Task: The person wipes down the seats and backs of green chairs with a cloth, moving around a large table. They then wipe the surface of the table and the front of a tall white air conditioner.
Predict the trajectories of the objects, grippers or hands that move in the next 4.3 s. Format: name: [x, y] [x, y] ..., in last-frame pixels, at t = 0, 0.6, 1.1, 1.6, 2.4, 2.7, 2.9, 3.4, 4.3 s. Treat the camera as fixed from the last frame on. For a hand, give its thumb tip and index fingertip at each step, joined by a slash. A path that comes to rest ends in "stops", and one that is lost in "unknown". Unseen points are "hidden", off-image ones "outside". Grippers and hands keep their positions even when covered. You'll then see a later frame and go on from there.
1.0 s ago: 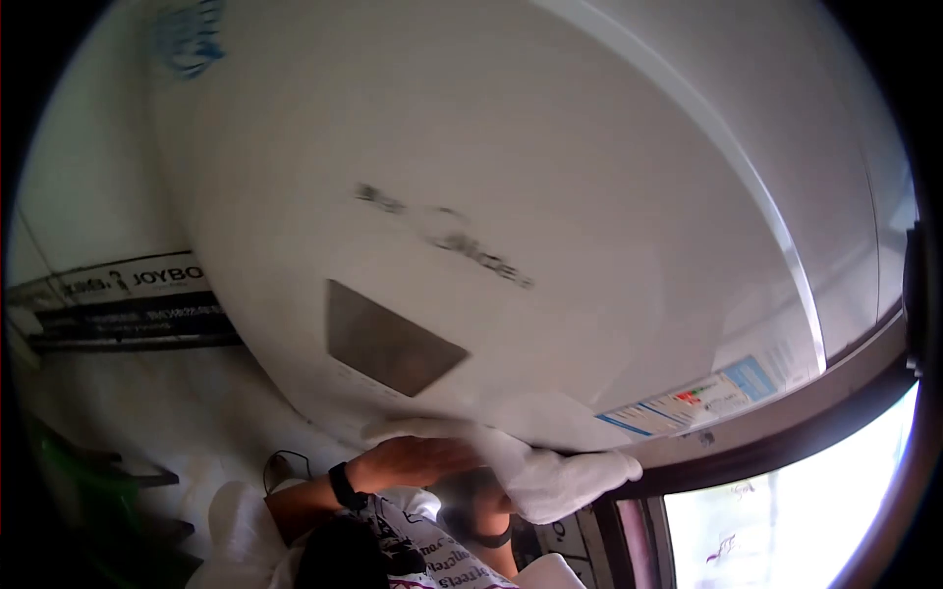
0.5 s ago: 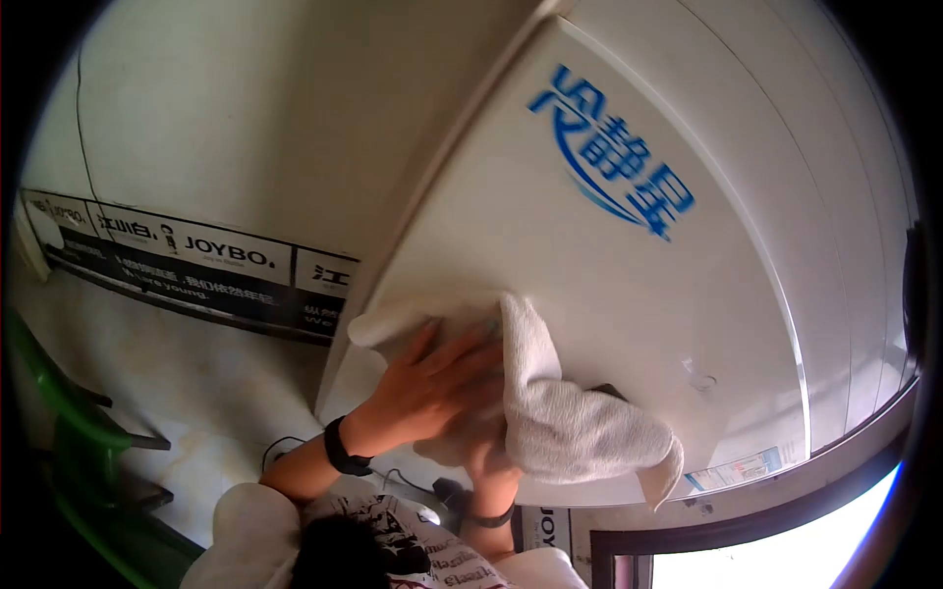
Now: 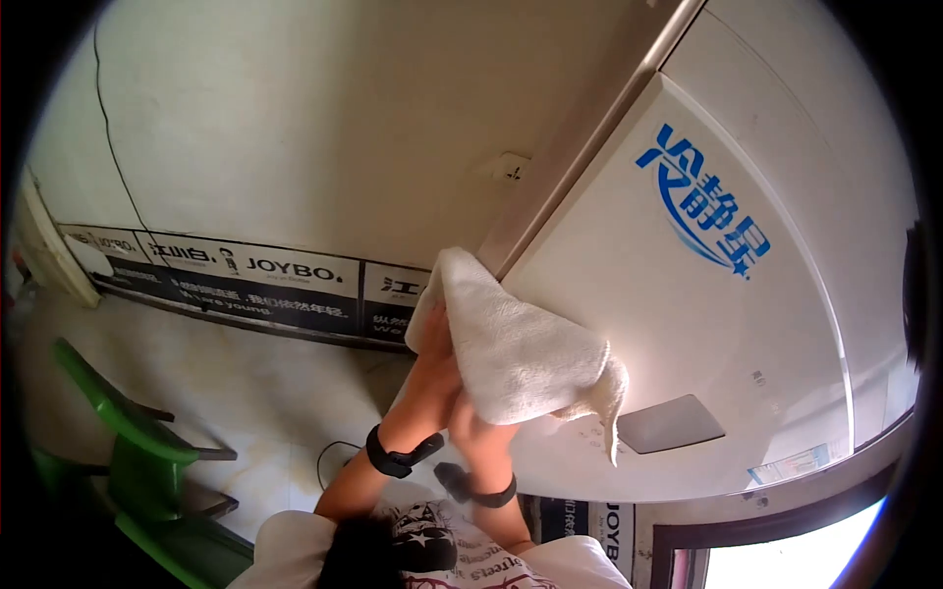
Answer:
white cloth: [504, 346] [638, 474] [607, 482] [521, 443] [193, 408] [138, 383] [89, 365] [78, 386] [78, 412]
left hand: [500, 371]/[480, 306] [600, 485]/[609, 466] [574, 484]/[578, 462] [479, 469]/[480, 439] [177, 431]/[172, 427] [122, 405]/[113, 401] [77, 408]/[69, 406] [107, 411]/[95, 414] [105, 423]/[106, 433]
right hand: [464, 387]/[480, 339] [589, 492]/[600, 479] [570, 496]/[576, 482] [496, 467]/[507, 446] [209, 380]/[198, 373] [144, 355]/[156, 355] [92, 352]/[95, 348] [105, 411]/[89, 409] [81, 396]/[87, 389]

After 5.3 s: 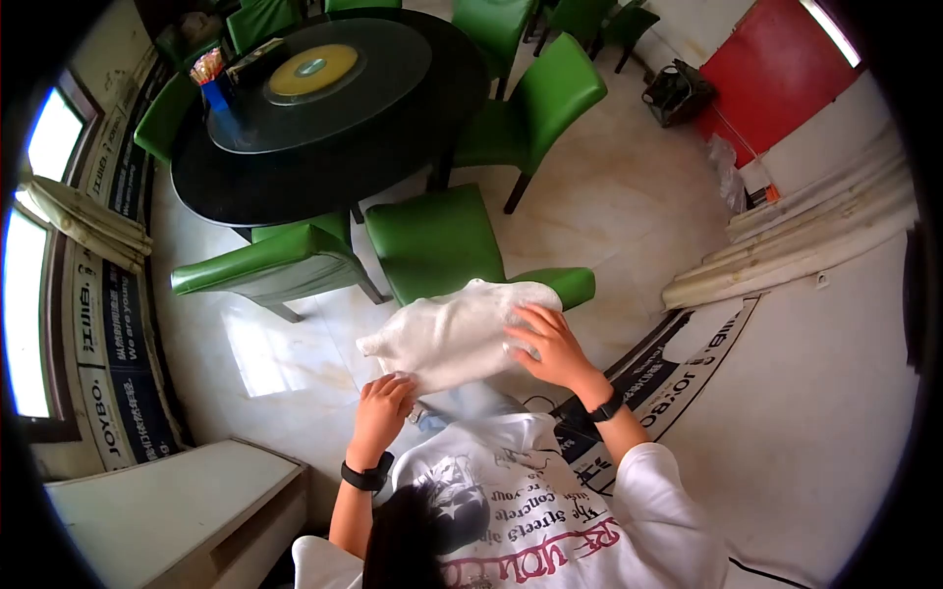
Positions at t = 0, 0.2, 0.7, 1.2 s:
white cloth: [454, 336] [439, 326] [442, 321] [459, 319]
left hand: [414, 399]/[414, 382] [406, 408]/[399, 381] [419, 376]/[383, 333] [451, 334]/[447, 305]
right hand: [516, 349]/[510, 330] [439, 327]/[443, 310] [396, 326]/[400, 327] [512, 298]/[501, 279]

